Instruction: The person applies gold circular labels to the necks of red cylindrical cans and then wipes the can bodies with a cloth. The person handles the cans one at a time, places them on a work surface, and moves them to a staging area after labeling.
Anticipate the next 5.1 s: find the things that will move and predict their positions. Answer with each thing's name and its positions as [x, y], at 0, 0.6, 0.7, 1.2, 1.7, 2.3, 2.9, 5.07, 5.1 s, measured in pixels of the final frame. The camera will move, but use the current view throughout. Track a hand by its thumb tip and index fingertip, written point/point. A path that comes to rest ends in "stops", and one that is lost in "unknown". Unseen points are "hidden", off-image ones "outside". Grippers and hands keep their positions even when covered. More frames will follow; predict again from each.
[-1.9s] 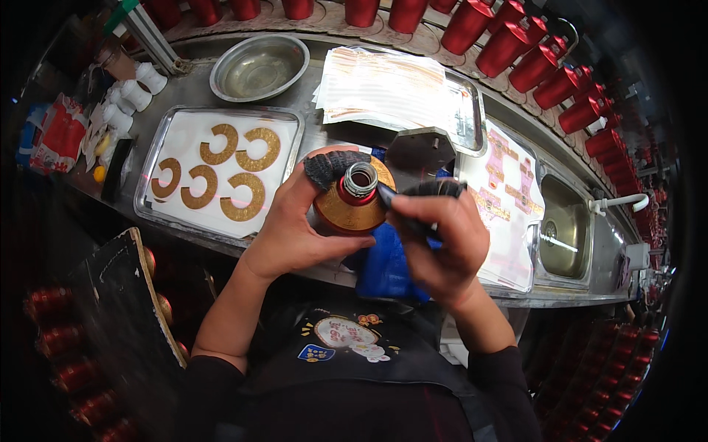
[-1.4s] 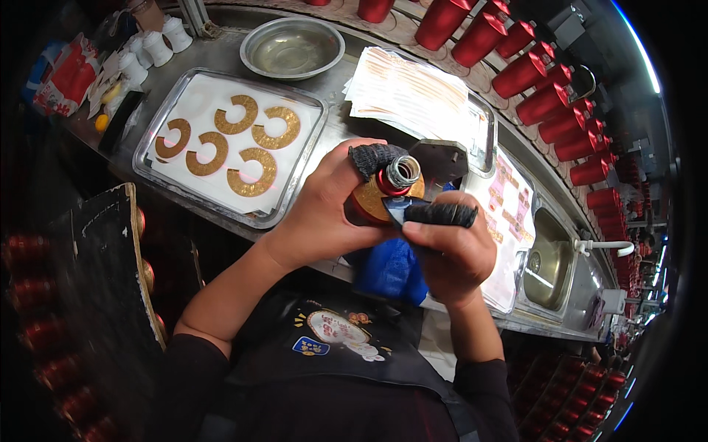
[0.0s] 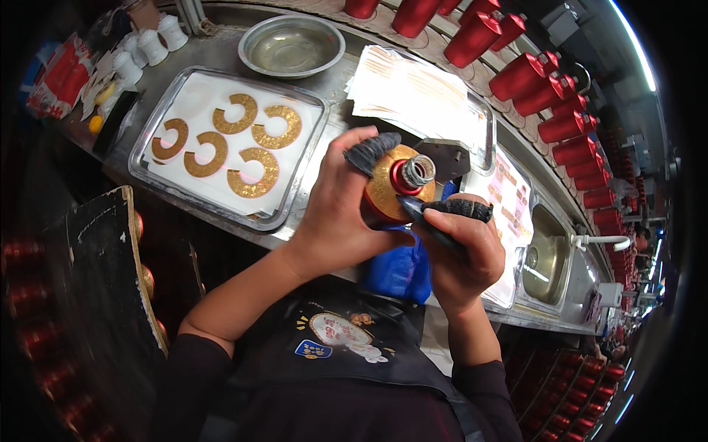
red bottle with gold shoulder label: [399, 188] [391, 187] [396, 188] [381, 182] [362, 186] [352, 195] [355, 188] [408, 175] [407, 174]
dark flat scraper: [426, 219] [419, 220] [416, 221] [368, 222] [416, 251] [431, 155] [431, 175] [475, 193] [472, 195]
left hand: [406, 220]/[391, 146] [401, 232]/[387, 153] [395, 230]/[391, 153] [387, 207]/[364, 155] [391, 218]/[357, 158] [366, 237]/[380, 149] [369, 232]/[371, 150] [435, 192]/[426, 139] [438, 190]/[426, 136]
right hand: [416, 224]/[428, 212] [407, 227]/[417, 214] [406, 229]/[418, 217] [378, 247]/[367, 231] [406, 248]/[417, 226] [418, 156]/[426, 140] [420, 172]/[429, 160] [450, 185]/[448, 179] [457, 183]/[449, 178]

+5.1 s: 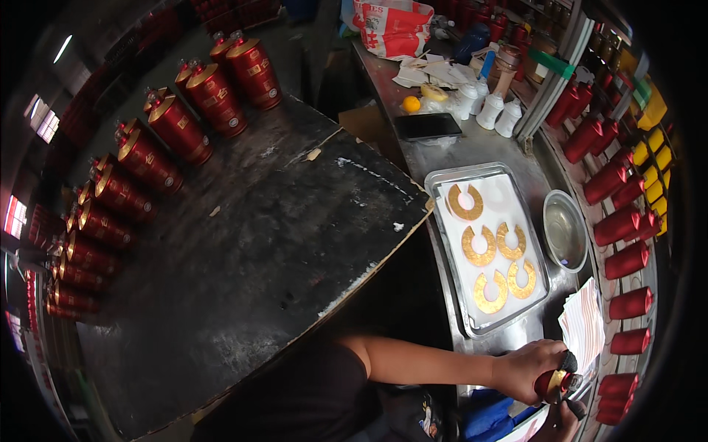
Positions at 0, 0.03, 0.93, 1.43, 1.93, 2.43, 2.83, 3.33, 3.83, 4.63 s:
red bottle with gold shoulder label: [551, 385] [552, 384] [543, 373] [540, 373] [532, 377] stops
dark flat scraper: [556, 413] [557, 413] [580, 401] [580, 405] [584, 427] [581, 429] [576, 427] [580, 423] [581, 428] [575, 428]
left hand: [537, 397]/[563, 372] [539, 397]/[564, 370] [563, 396]/[578, 366] [562, 398]/[576, 362] [568, 385]/[615, 346] [547, 382]/[593, 345] [559, 289]/[582, 256] [233, 48]/[223, 35] [216, 64]/[212, 55] [221, 100]/[213, 67]
right hand: [554, 402]/[555, 399] [558, 404]/[558, 399] [573, 395]/[579, 396] [567, 398]/[576, 400] [586, 408]/[584, 410] [586, 428]/[589, 432] [579, 428]/[585, 435] [586, 422]/[589, 427] [587, 423]/[593, 425] [581, 423]/[589, 423]

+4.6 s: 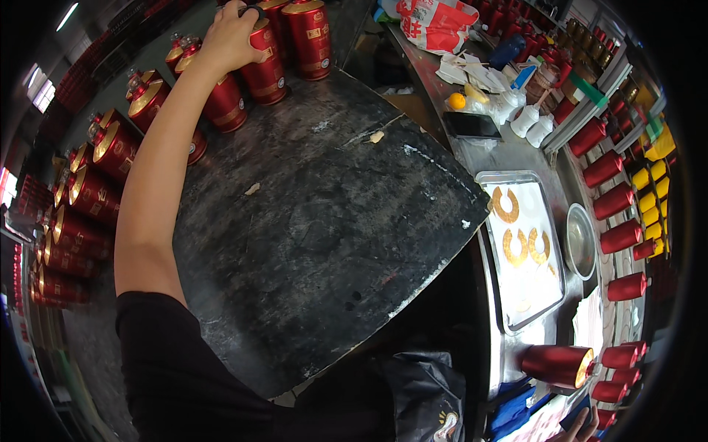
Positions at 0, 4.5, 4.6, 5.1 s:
dark flat scraper: [575, 417] [539, 429] [537, 427] [551, 387]
left hand: [256, 53]/[251, 15] [514, 84]/[544, 42] [559, 215]/[605, 192] [537, 378]/[573, 343]
right hand: [581, 412]/[587, 413] [541, 429]/[546, 431] [541, 426]/[545, 427] [550, 382]/[557, 380]

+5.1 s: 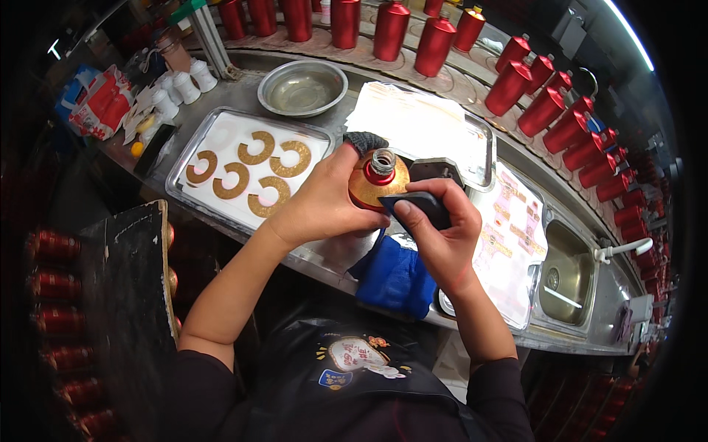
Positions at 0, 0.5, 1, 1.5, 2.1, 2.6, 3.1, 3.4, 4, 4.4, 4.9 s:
red bottle with gold shoulder label: [377, 185] [406, 189] [410, 191] [390, 205] [419, 286] [413, 273] [408, 282] stops
dark flat scraper: [415, 209] [438, 221] [427, 220] [464, 280] [449, 330] [444, 313] [485, 300] [492, 294] [531, 309] hidden hidden
thin gold label strip: hidden hidden hidden hidden hidden hidden hidden hidden [509, 230] [406, 321] [402, 313]
left hand: [385, 224]/[379, 144] [416, 221]/[390, 171] [425, 221]/[396, 167] [408, 244]/[375, 167] [462, 277]/[429, 239] [449, 256]/[424, 225] [365, 109]/[347, 105] [362, 109]/[347, 104] [491, 204]/[498, 168] [378, 312]/[371, 292] [364, 295]/[359, 265]
right hand: [402, 209]/[413, 193] [429, 228]/[428, 220] [404, 225]/[403, 214] [474, 271]/[478, 255] [400, 342]/[451, 304] [394, 333]/[437, 289] [472, 297]/[498, 263] [483, 288]/[506, 257] [519, 260]/[515, 254] [433, 339]/[437, 340] [426, 328]/[429, 330]

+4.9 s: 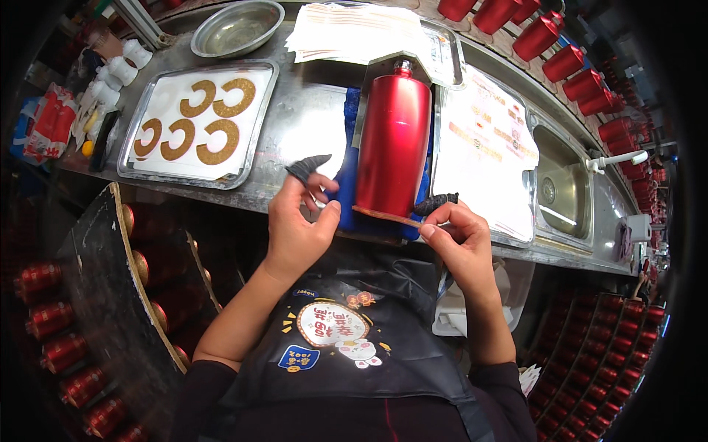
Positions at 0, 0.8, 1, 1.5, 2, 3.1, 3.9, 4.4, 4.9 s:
dark flat scraper: hidden [441, 258] [448, 273] [445, 273] [449, 270] [449, 272] [443, 273] stops
thin gold label strip: [389, 217] [396, 217] [402, 217] [398, 214] [417, 216] [408, 214] [401, 213] stops
left hand: [340, 203]/[326, 169] [357, 216]/[329, 138] [376, 206]/[342, 142] [365, 199]/[342, 142] [398, 207]/[354, 147] [379, 200]/[348, 141] [371, 202]/[342, 142] [371, 202]/[345, 145] [358, 191]/[339, 140]
right hand: [422, 229]/[425, 232] [429, 224]/[434, 230] [434, 222]/[438, 231] [434, 223]/[436, 232] [445, 218]/[449, 230] [447, 218]/[449, 230] [439, 216]/[441, 228] stops

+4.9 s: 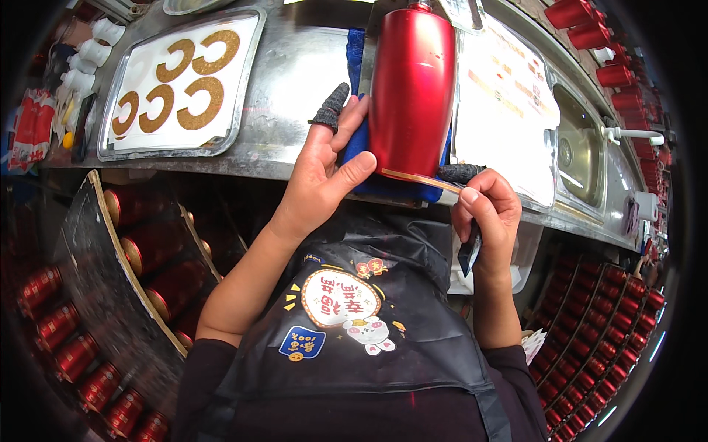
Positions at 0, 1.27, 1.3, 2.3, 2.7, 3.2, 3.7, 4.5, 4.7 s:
dark flat scraper: [469, 250] [460, 240] [461, 240] [458, 241] [454, 238] [450, 234] [443, 233] [449, 237] [449, 235]
thin gold label strip: [419, 179] [415, 176] [414, 175] [411, 171] [408, 173] [407, 171] stops
left hand: [376, 157]/[349, 96] [374, 200]/[367, 169] [371, 198]/[362, 168] [369, 158]/[348, 104] [374, 199]/[367, 168] [370, 195]/[374, 167] [395, 190]/[408, 172] [360, 197]/[362, 170] [369, 196]/[376, 169]
right hand: [466, 190]/[467, 202] [451, 179]/[454, 191] [451, 179]/[454, 190] [449, 183]/[452, 193] [446, 179]/[449, 190] [440, 178]/[444, 188] [432, 175]/[436, 184] stops

